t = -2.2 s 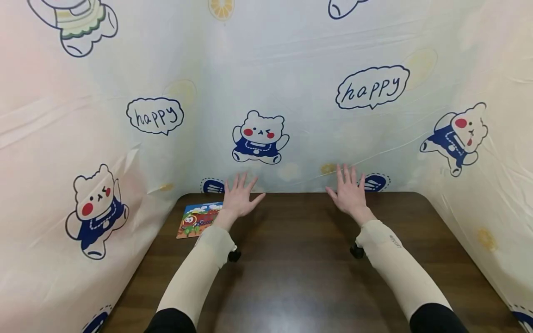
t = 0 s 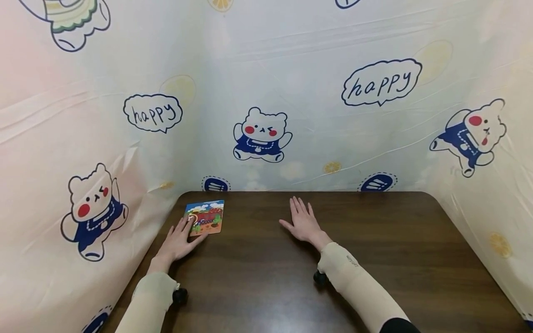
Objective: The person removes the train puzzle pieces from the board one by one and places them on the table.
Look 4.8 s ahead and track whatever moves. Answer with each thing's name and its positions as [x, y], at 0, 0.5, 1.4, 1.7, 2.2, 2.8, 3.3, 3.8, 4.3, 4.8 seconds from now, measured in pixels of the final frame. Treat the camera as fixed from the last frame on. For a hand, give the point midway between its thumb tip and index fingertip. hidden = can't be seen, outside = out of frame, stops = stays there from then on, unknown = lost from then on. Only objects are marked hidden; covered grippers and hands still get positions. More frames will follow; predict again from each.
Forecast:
colorful train puzzle board: [204, 217] [206, 217] [225, 220] [228, 221] [232, 222] [238, 224] [240, 223] [241, 223] [242, 224] [247, 225]
left hand: [191, 226] [190, 227] [207, 227] [210, 228] [213, 230] [221, 230] [222, 230] [221, 228] [223, 229] [227, 230]
right hand: [278, 210] [268, 216] [257, 223] [248, 227] [242, 230] stops

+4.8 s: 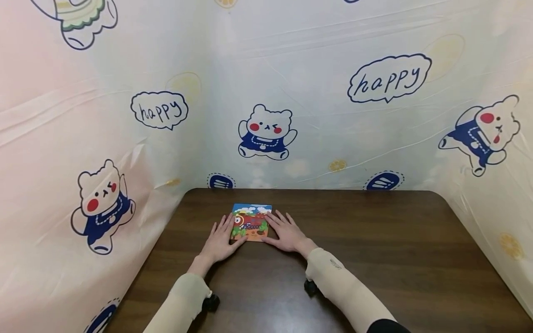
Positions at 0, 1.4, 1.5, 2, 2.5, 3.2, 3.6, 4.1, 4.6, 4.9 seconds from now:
colorful train puzzle board: [252, 222] [269, 224] [270, 224] [272, 224] [273, 224] [278, 224] [280, 224] [282, 224] stops
left hand: [232, 226] [250, 228] unknown

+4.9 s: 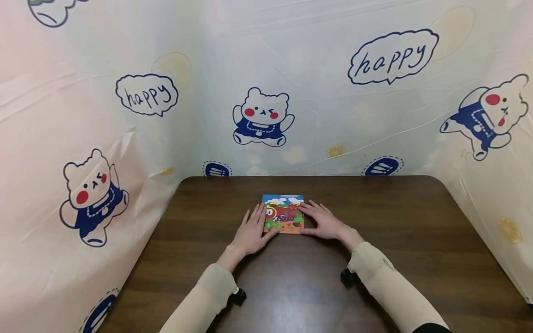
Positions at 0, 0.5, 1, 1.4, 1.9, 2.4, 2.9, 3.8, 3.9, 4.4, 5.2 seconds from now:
right hand: [291, 219] [290, 218] [287, 207] [284, 207] [283, 208] [281, 206] [283, 204] stops

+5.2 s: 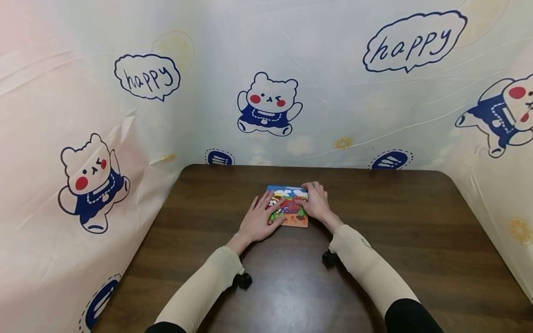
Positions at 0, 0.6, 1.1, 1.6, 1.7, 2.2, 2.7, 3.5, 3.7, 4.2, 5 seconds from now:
white and red puzzle piece: hidden hidden [301, 196] [301, 196] [302, 196] [301, 196] [301, 196] [305, 196] [313, 196] [335, 200] [356, 201]
right hand: [291, 195] [291, 194] [291, 194] [290, 195] [290, 195] [294, 196] [294, 197] [300, 194] [307, 195] [329, 198] [351, 200]

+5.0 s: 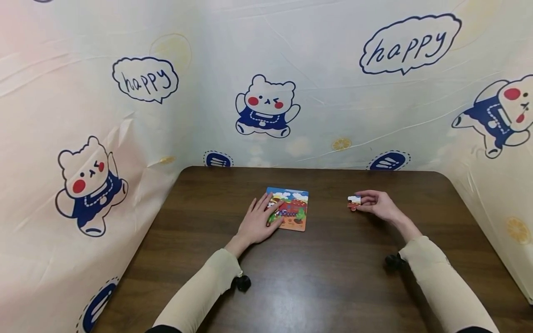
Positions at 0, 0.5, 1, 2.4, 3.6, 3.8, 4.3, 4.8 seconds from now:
right hand: [349, 201] [355, 203] [360, 204] [327, 198] [292, 193] stops

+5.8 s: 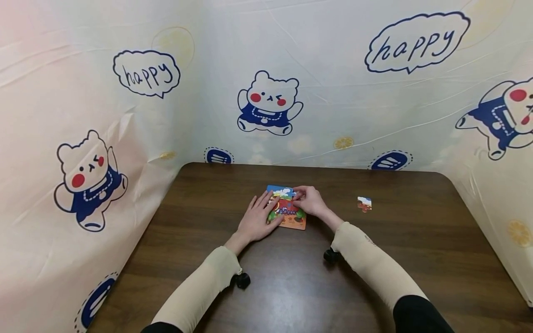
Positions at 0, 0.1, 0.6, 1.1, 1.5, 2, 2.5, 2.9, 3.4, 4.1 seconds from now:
blue, white and yellow puzzle piece: [287, 193] [287, 193] [285, 193] [286, 193] [288, 191] [301, 193] [320, 195] [330, 195] [337, 197] [338, 199]
right hand: [285, 196] [285, 195] [282, 194] [282, 193] [283, 192] [298, 192] [318, 194] [329, 196] [335, 197] [338, 201]

